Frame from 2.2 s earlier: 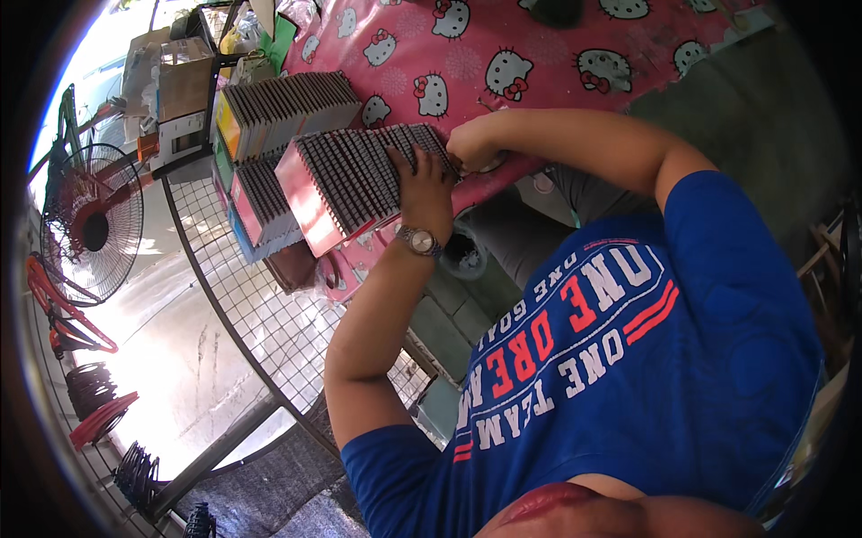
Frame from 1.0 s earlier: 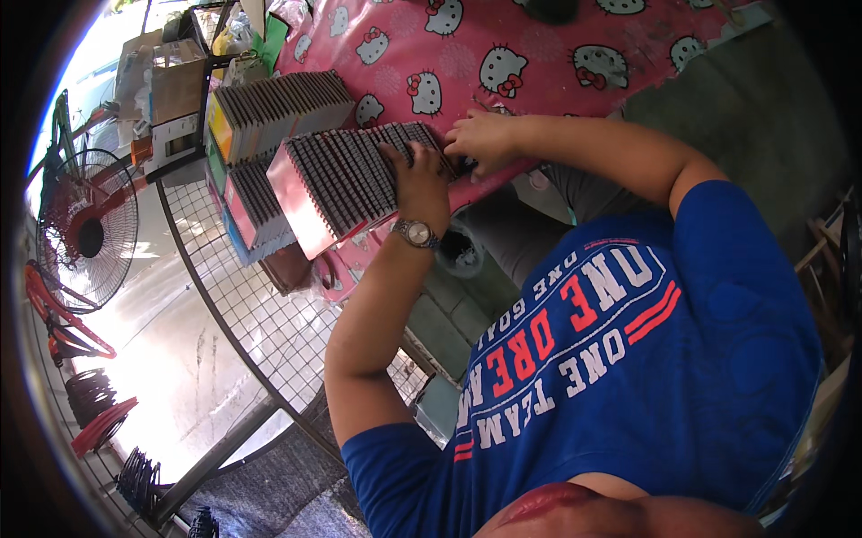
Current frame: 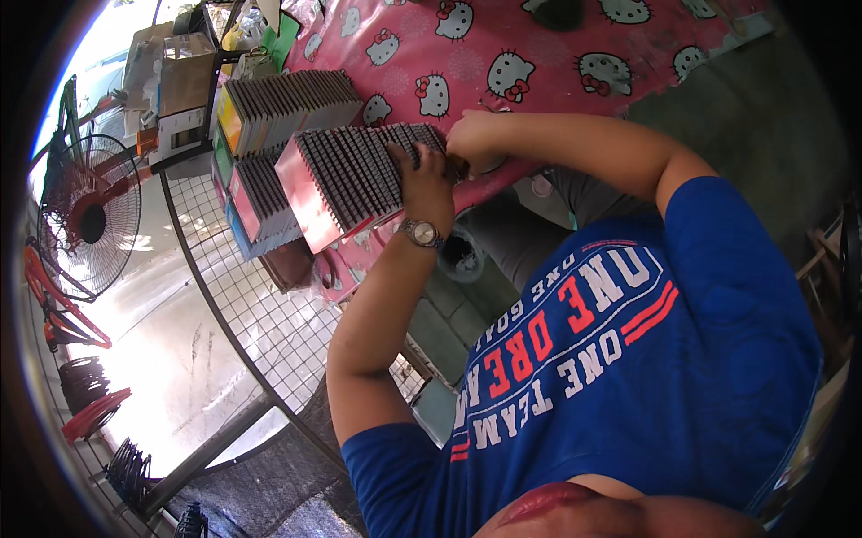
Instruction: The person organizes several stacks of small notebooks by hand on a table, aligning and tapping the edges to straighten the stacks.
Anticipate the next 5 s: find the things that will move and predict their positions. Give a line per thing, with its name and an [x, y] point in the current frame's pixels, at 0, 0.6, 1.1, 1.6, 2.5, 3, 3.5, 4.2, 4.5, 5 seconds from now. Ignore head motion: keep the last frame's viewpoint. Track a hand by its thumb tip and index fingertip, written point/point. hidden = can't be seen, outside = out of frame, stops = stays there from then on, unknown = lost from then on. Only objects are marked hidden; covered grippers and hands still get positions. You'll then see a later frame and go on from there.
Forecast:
stack of red spiral notebooks: [361, 180] [361, 180] [361, 180] [361, 180] [358, 175] [368, 163] stops
blue-handled cutting pliers: [459, 164] [457, 169] [475, 172] [476, 164] [421, 111] [421, 111] [501, 105] [358, 286] [356, 295] [373, 285]
left hand: [443, 185]/[444, 167] [484, 245]/[484, 214] [445, 201]/[449, 168] [449, 229]/[449, 189] [392, 206]/[402, 183] [405, 206]/[413, 185] [418, 213]/[444, 186] [375, 248]/[387, 238] [397, 225]/[395, 228] [401, 230]/[408, 233]
right hand: [478, 174]/[474, 162] [490, 168]/[478, 155] [497, 167]/[468, 153] [491, 172]/[471, 163] [415, 143]/[412, 138] [393, 118]/[401, 126] [528, 81]/[517, 57] [424, 156]/[374, 152] [428, 163]/[393, 154] [427, 160]/[410, 154]

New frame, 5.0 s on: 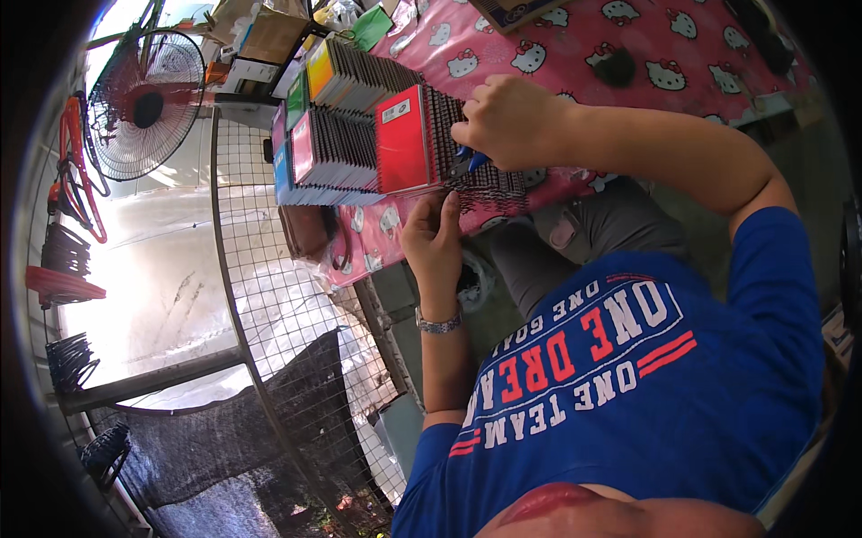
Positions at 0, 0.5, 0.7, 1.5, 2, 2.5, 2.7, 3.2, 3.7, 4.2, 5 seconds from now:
blue-handled cutting pliers: [467, 160] [475, 158] [477, 156] [488, 158] [497, 153] [501, 159] [502, 153] [506, 155] [508, 164] [513, 166] [516, 162]
left hand: [452, 196]/[455, 204] [451, 191]/[457, 200] [447, 193]/[453, 199] [458, 197]/[459, 194] [462, 197]/[461, 200] [467, 199]/[464, 200] [459, 199]/[457, 200] [463, 200]/[456, 197] [476, 196]/[462, 192] [485, 196]/[466, 193] [491, 198]/[472, 193]
right hand: [492, 142]/[481, 134] [491, 140]/[478, 132] [502, 143]/[489, 134] [515, 149]/[501, 136] [516, 144]/[504, 133] [514, 150]/[508, 140] [511, 140]/[498, 130] [515, 150]/[503, 136] [517, 154]/[505, 143] stops

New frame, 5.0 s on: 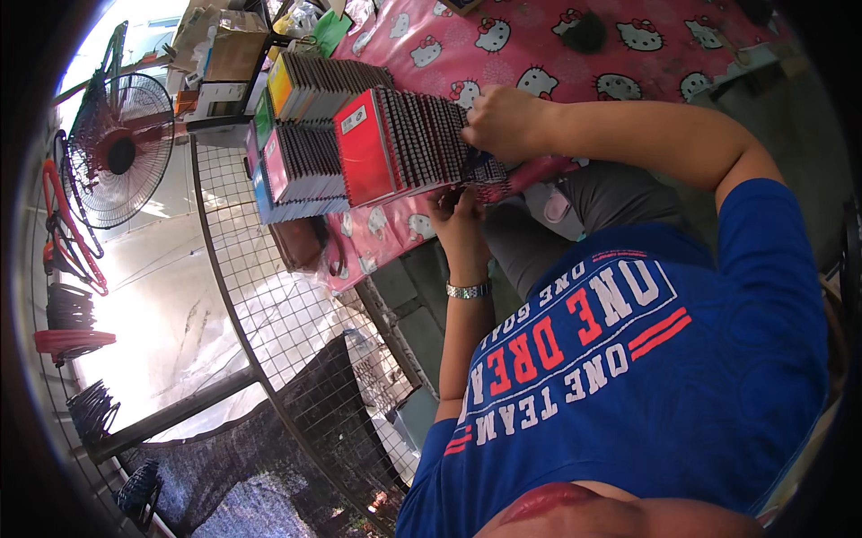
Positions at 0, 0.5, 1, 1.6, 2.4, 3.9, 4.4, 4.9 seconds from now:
blue-handled cutting pliers: [477, 159] [484, 158] [483, 161] [493, 157] [491, 160] [501, 168] [507, 163] [511, 160]
left hand: [470, 189]/[451, 186] [473, 188]/[453, 186] [472, 189]/[455, 183] [476, 190]/[455, 191] [475, 193]/[458, 193] [488, 194]/[470, 192] [495, 188]/[478, 187] [495, 191]/[478, 189]
right hand: [494, 144]/[481, 131] [499, 145]/[485, 130] [498, 152]/[487, 134] [513, 151]/[506, 137] [513, 151]/[511, 141] [515, 158]/[514, 150] [522, 152]/[521, 145] [520, 148]/[518, 140]

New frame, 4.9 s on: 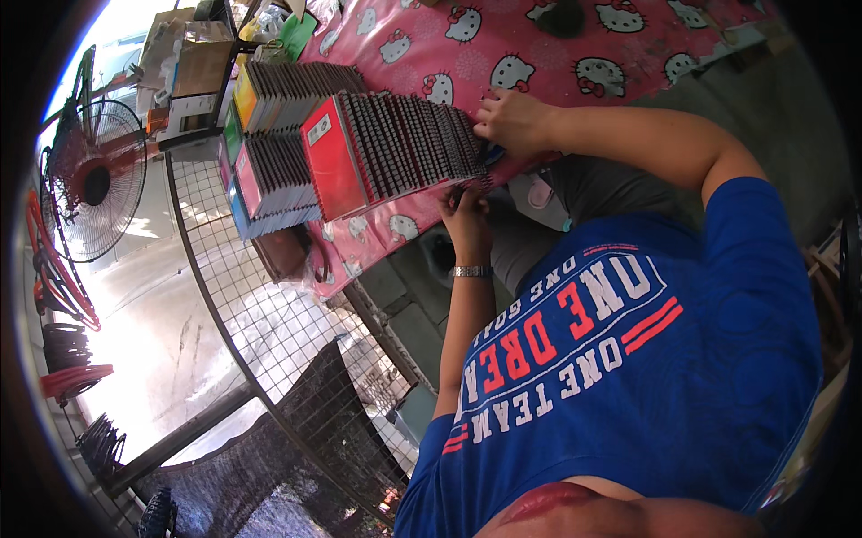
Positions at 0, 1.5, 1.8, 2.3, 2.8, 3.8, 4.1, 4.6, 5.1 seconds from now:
blue-handled cutting pliers: [490, 155] [494, 156] [492, 163] [495, 161] [533, 127] [427, 160] [426, 173] [439, 173] [434, 178]
left hand: [476, 187]/[458, 186] [489, 182]/[462, 182] [488, 181]/[459, 184] [492, 179]/[465, 181] [432, 250]/[425, 250] [363, 134]/[331, 124] [382, 146]/[362, 126] [391, 163]/[372, 132] [378, 168]/[370, 133]
right hand: [499, 141]/[496, 133] [507, 152]/[510, 141] [506, 154]/[505, 144] [512, 155]/[511, 146] [541, 140]/[529, 122] [445, 183]/[409, 144] [439, 193]/[408, 160] [447, 197]/[429, 175] [443, 194]/[432, 175]

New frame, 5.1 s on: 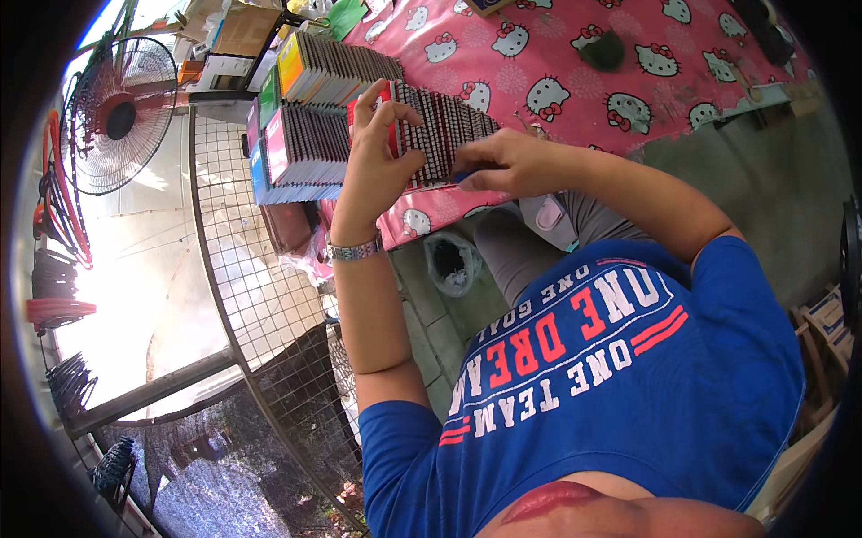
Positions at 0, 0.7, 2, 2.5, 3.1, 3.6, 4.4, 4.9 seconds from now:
blue-handled cutting pliers: [465, 175] [471, 170] [477, 164] [481, 165] [500, 178] [504, 181] [493, 173] [496, 162]
left hand: [413, 155]/[413, 120] [429, 160]/[421, 116] [435, 161]/[425, 110] stops
right hand: [470, 191]/[463, 172] [476, 179]/[463, 156] [489, 189]/[470, 159] [485, 190]/[471, 169] [491, 187]/[478, 176] [491, 186]/[483, 175] [499, 189]/[486, 174] [499, 178]/[486, 164]

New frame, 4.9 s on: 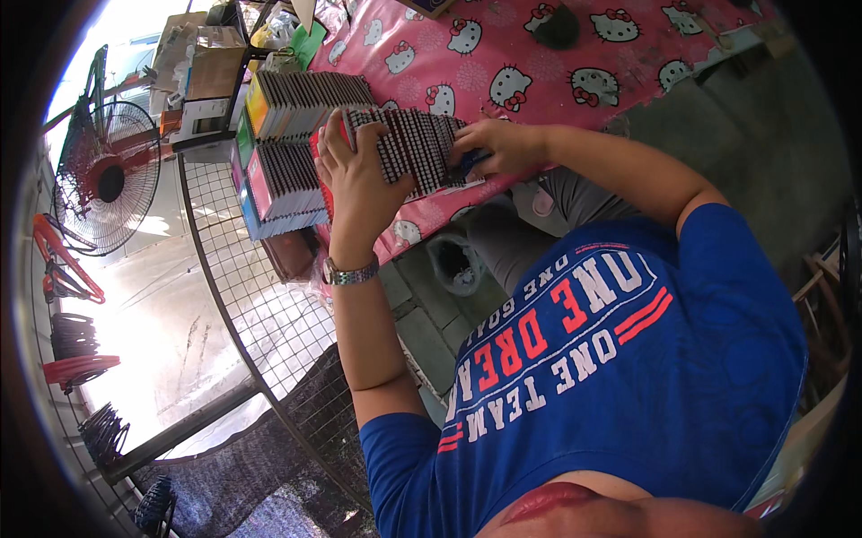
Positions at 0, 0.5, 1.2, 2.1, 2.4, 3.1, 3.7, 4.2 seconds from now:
blue-handled cutting pliers: [467, 164] [484, 166] [473, 166] [472, 175] [468, 174] [486, 190] [477, 175] [477, 173]
left hand: [401, 177]/[380, 128] [423, 218]/[438, 164] [420, 191]/[426, 165] [422, 195]/[429, 167] [422, 195]/[432, 168] [425, 192]/[442, 169] [431, 193]/[446, 174] [438, 190]/[453, 171]
right hand: [473, 179]/[458, 167] [493, 183]/[474, 163] [481, 183]/[460, 159] [473, 197]/[455, 177] [473, 190]/[453, 168] [476, 198]/[465, 190] [479, 186]/[466, 169] [483, 184]/[467, 168]

